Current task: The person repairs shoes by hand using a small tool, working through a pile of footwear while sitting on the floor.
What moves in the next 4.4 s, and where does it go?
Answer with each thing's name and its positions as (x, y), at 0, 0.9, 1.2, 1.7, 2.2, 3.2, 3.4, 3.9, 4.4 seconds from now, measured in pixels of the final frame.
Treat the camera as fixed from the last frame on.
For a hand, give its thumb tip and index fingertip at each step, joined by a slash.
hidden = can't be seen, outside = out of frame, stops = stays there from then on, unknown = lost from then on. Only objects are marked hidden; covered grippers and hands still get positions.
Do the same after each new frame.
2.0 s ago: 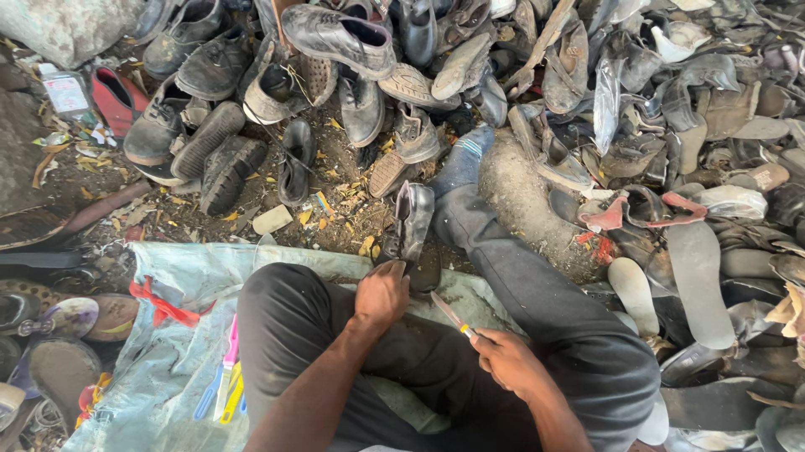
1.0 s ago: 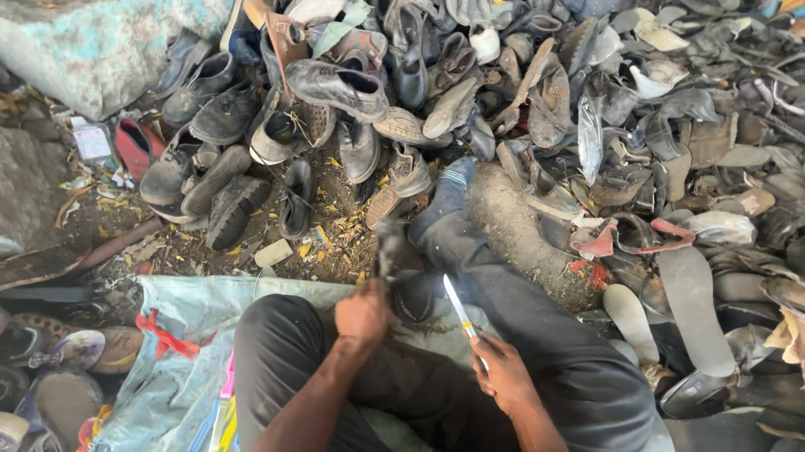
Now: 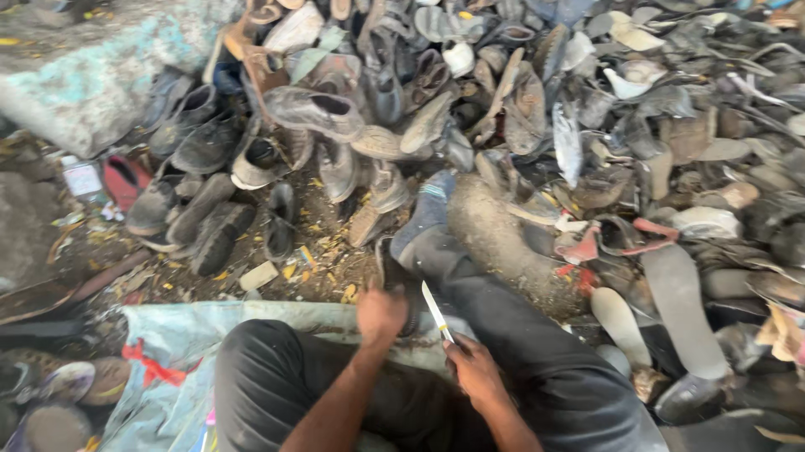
knife with yellow and white handle: (443, 328) (422, 328) (416, 333) (442, 306) (443, 316) (406, 337) (399, 327) (377, 285) (392, 322)
dark shoe sole: (398, 281) outside hidden hidden hidden hidden hidden hidden hidden
dusty grey-brown shoe: (389, 186) (389, 186) (389, 186) (352, 223) (359, 291) (366, 272) (367, 271) (365, 266) (365, 273)
left hand: (408, 286)/(393, 282) outside (319, 241)/(319, 224) (379, 254)/(365, 237) (342, 294)/(334, 285) (365, 294)/(350, 271) (357, 287)/(351, 276) (359, 287)/(355, 279) (357, 295)/(355, 284)
right hand: (446, 345)/(443, 342) (425, 346)/(423, 342) (420, 353)/(420, 347) (439, 331)/(437, 322) (438, 339)/(437, 334) (406, 357)/(408, 346) (402, 345)/(407, 327) (378, 298)/(385, 290) (399, 341)/(403, 317)

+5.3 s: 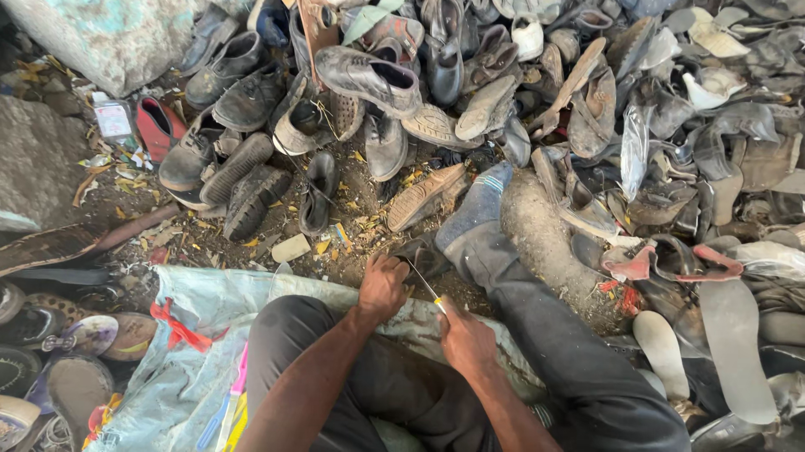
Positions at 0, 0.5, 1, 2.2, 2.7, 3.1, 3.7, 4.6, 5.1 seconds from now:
knife with yellow and white handle: (438, 301) (440, 318) (437, 306) (405, 331) (427, 339) (432, 351) (449, 339) (459, 347) (456, 349)
dusty grey-brown shoe: (414, 261) (416, 266) (416, 263) (414, 272) (430, 302) (439, 311) (458, 305) (468, 312) (472, 309)
left hand: (411, 290)/(405, 276) (410, 291)/(405, 281) (411, 286)/(407, 274) (416, 280)/(411, 277) (441, 299)/(440, 305) (446, 301)/(444, 307) (465, 318)/(463, 307) (476, 310)/(479, 307) (481, 307)/(483, 304)
right hand: (441, 319)/(445, 297) (442, 332)/(446, 308) (435, 324)/(442, 310) (402, 337)/(397, 347) (418, 356)/(415, 354) (420, 367)/(425, 361) (445, 348)/(442, 355) (447, 362)/(443, 369) (441, 367)/(436, 370)

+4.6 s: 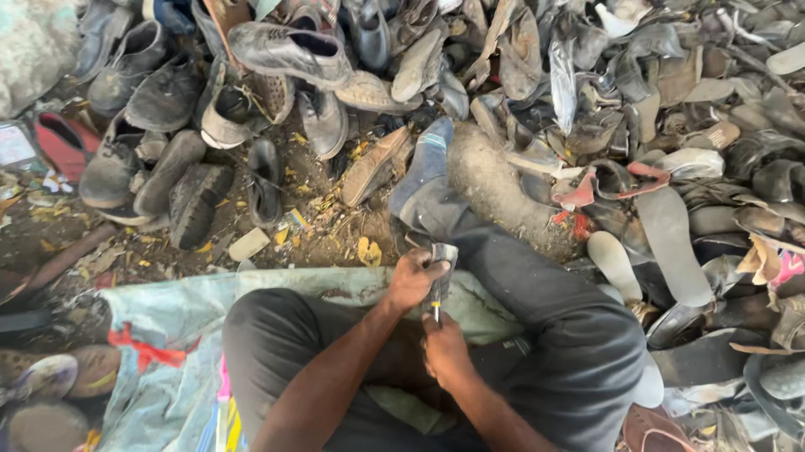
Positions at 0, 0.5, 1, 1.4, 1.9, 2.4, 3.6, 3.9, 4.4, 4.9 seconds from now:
knife with yellow and white handle: (436, 304) (434, 306) (420, 313) (430, 303) (432, 289) (431, 273) (413, 270) (410, 265) (406, 262) (406, 273)
dusty grey-brown shoe: (439, 270) (442, 266) (437, 269) (437, 274) (373, 259) (367, 255) (365, 261) (364, 253) stops
left hand: (446, 266)/(449, 263) (450, 262)/(451, 260) (448, 255)/(451, 256) (420, 297)/(431, 277) (419, 280)/(416, 269) (413, 259)/(411, 253) (397, 232)/(393, 235) (398, 242)/(387, 239) (398, 244)/(385, 235) (392, 239)/(377, 230)
right hand: (427, 320)/(426, 327) (423, 325)/(419, 330) (413, 323)/(414, 331) (420, 318)/(424, 316) (436, 298)/(440, 295) (432, 287)/(438, 285) (409, 275)/(416, 276) (410, 277)/(414, 278) (402, 269)/(400, 263) (402, 275)/(402, 270)

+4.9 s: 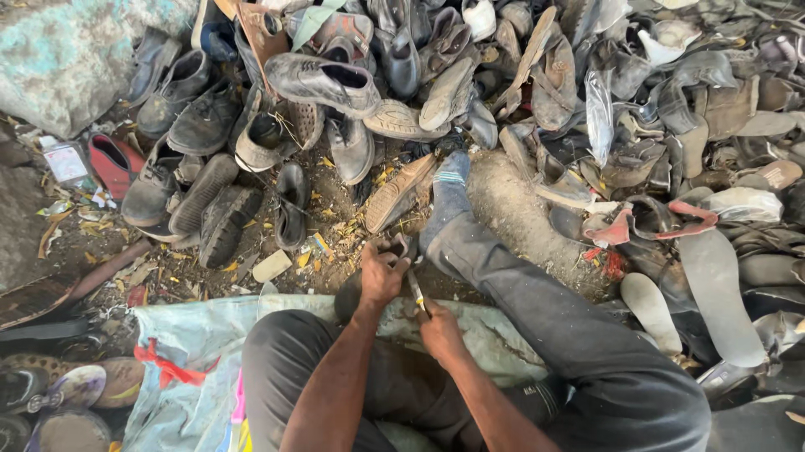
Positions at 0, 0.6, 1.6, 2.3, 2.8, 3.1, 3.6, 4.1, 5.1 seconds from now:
knife with yellow and white handle: (419, 300) (413, 288) (410, 333) (435, 318) (422, 286) (430, 323) (420, 349) (408, 357) (428, 331)
dusty grey-brown shoe: (375, 275) (375, 271) (387, 268) (398, 270) stops
left hand: (407, 263)/(392, 252) (408, 261)/(389, 246) (412, 281)/(394, 255) (414, 258)/(386, 247) (413, 257)/(385, 248) (412, 258)/(383, 246) (409, 255)/(381, 242) (401, 248)/(380, 247) (390, 251)/(396, 257)
right hand: (415, 302)/(416, 296) (412, 307)/(413, 306) (407, 340)/(411, 336) (435, 322)/(436, 311) (421, 291)/(427, 293) (429, 335)/(430, 337) (418, 360)/(420, 363) (404, 372)/(407, 369) (418, 332)/(416, 335)

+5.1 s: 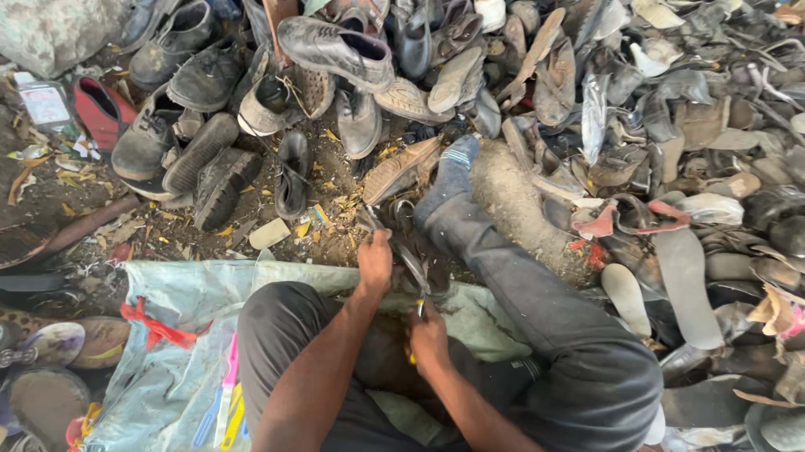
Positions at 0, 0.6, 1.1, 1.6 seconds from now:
knife with yellow and white handle: (419, 308) (431, 283) (402, 246) hidden
dusty grey-brown shoe: (391, 247) (376, 258) (384, 252) (383, 248)
left hand: (385, 231)/(387, 238) (376, 242)/(351, 251) (386, 250)/(363, 255) (389, 257)/(365, 255)
right hand: (410, 309)/(408, 311) (430, 296)/(436, 277) (418, 261)/(406, 239) (423, 276)/(412, 264)

